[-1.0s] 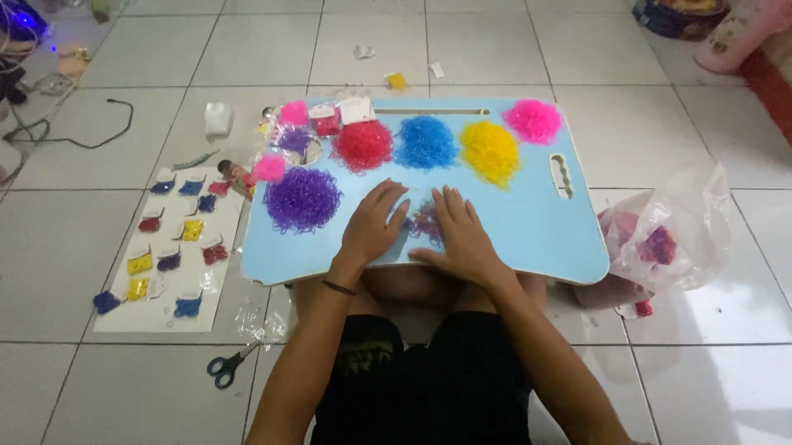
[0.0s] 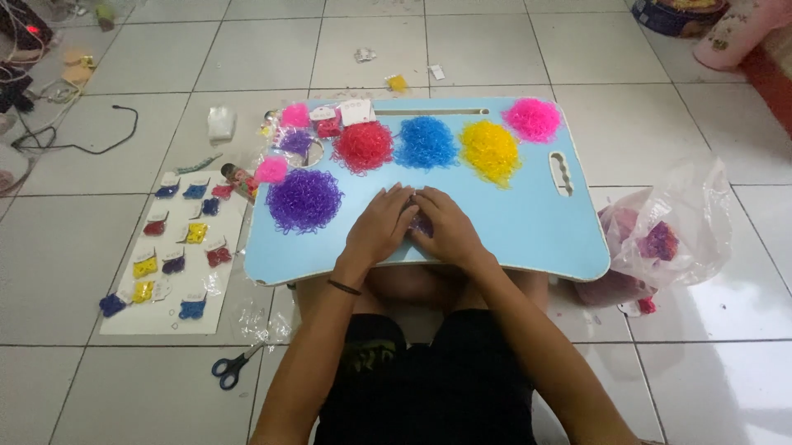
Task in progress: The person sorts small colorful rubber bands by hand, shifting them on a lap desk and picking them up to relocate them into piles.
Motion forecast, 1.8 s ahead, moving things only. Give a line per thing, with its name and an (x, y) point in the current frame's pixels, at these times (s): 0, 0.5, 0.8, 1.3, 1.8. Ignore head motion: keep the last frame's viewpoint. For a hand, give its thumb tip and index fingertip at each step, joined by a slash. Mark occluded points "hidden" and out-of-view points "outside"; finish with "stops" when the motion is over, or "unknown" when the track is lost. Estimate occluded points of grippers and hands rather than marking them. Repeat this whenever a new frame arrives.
left hand: (417, 209)/(414, 192) (411, 212)/(412, 205) (409, 206)/(410, 200) (409, 214)/(407, 210) (403, 214)/(405, 218)
right hand: (411, 231)/(414, 200) (417, 240)/(422, 200) (416, 242)/(424, 188) (418, 237)/(425, 195) (427, 226)/(429, 199)

